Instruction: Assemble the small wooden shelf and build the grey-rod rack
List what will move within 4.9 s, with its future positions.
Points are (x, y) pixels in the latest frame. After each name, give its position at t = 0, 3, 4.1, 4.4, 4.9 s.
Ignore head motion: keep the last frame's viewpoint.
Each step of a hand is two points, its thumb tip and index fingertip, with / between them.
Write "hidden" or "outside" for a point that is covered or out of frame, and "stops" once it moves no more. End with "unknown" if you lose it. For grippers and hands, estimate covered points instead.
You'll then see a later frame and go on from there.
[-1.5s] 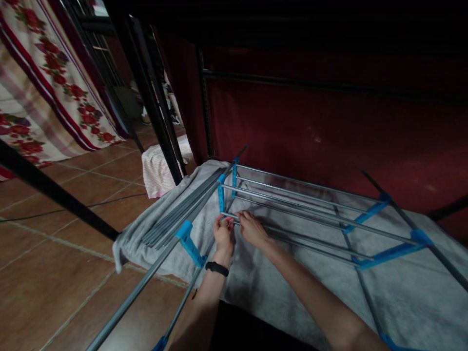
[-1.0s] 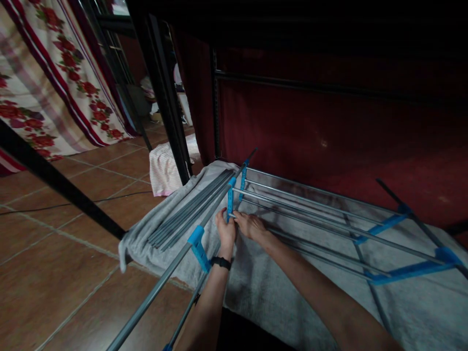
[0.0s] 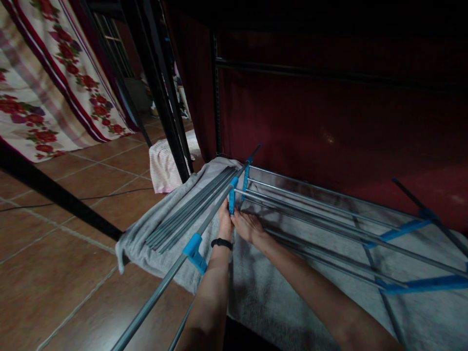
right hand: (232, 218)/(233, 215) (245, 221)/(247, 218) stops

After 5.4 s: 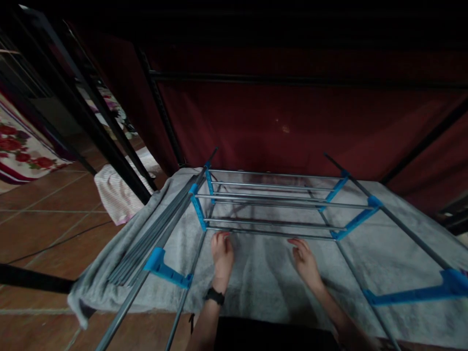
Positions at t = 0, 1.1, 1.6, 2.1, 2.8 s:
grey-rod rack with blue brackets: (272, 209) (267, 204) (266, 204) stops
left hand: (226, 238)/(230, 235) (264, 232)/(267, 229) stops

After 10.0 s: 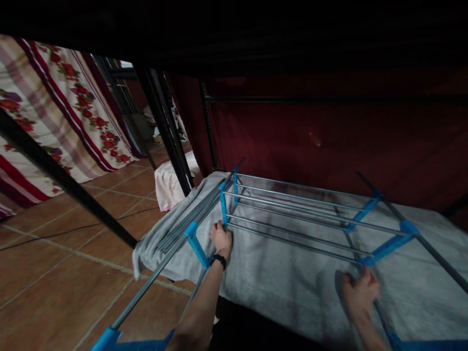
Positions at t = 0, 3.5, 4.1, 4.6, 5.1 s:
grey metal rod: hidden hidden (276, 209) (271, 236) (279, 243)

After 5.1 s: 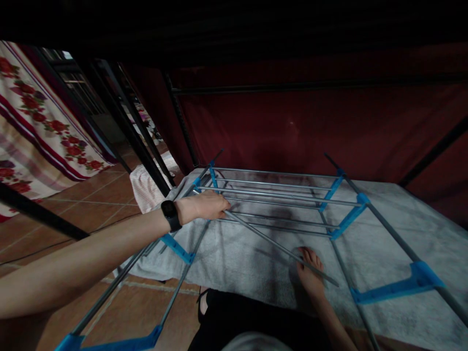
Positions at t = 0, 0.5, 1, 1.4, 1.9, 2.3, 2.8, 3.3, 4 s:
grey metal rod: (252, 229) (267, 244) (281, 255) (274, 254) (267, 248) (264, 249) (260, 247) (260, 247) (247, 244)
left hand: (225, 216)/(224, 215) (235, 231)/(237, 235) (274, 260)/(272, 258) (261, 255)/(259, 254) (253, 248)/(257, 250) (251, 249)/(255, 248) (259, 252)/(264, 244) (258, 252)/(264, 245) (264, 254)/(276, 249)
right hand: (301, 260)/(299, 251) (301, 260)/(298, 251) (301, 261)/(298, 251) (302, 261)/(298, 252) (318, 262)/(323, 254) (333, 268)/(338, 262) (326, 265)/(327, 262) (330, 264)/(330, 264) (321, 256)/(320, 255)

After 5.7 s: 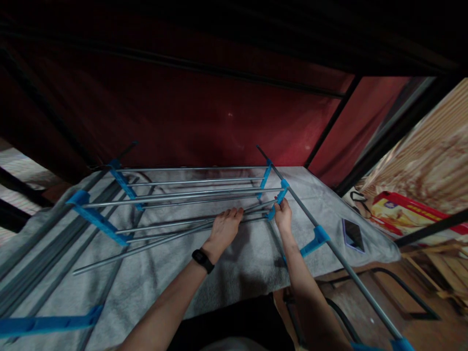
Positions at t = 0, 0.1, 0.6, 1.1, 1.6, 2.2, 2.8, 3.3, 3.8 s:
grey metal rod: (197, 229) (197, 228) (195, 223) (195, 220) (192, 211) (195, 209) (194, 209) (195, 213) (197, 224)
left hand: (235, 220)/(242, 211) (235, 219)/(241, 211) (235, 216)/(242, 210) (236, 214)/(242, 209) (237, 210)/(242, 206) (240, 207)/(242, 205) (240, 207)/(241, 206) (221, 212)/(230, 204) (198, 223)/(206, 210)
right hand: (276, 205)/(275, 198) (276, 205)/(275, 198) (276, 205)/(275, 198) (276, 206)/(275, 198) (276, 206)/(275, 199) (276, 206)/(275, 198) (276, 205)/(275, 199) (275, 206)/(275, 201) (270, 217)/(279, 206)

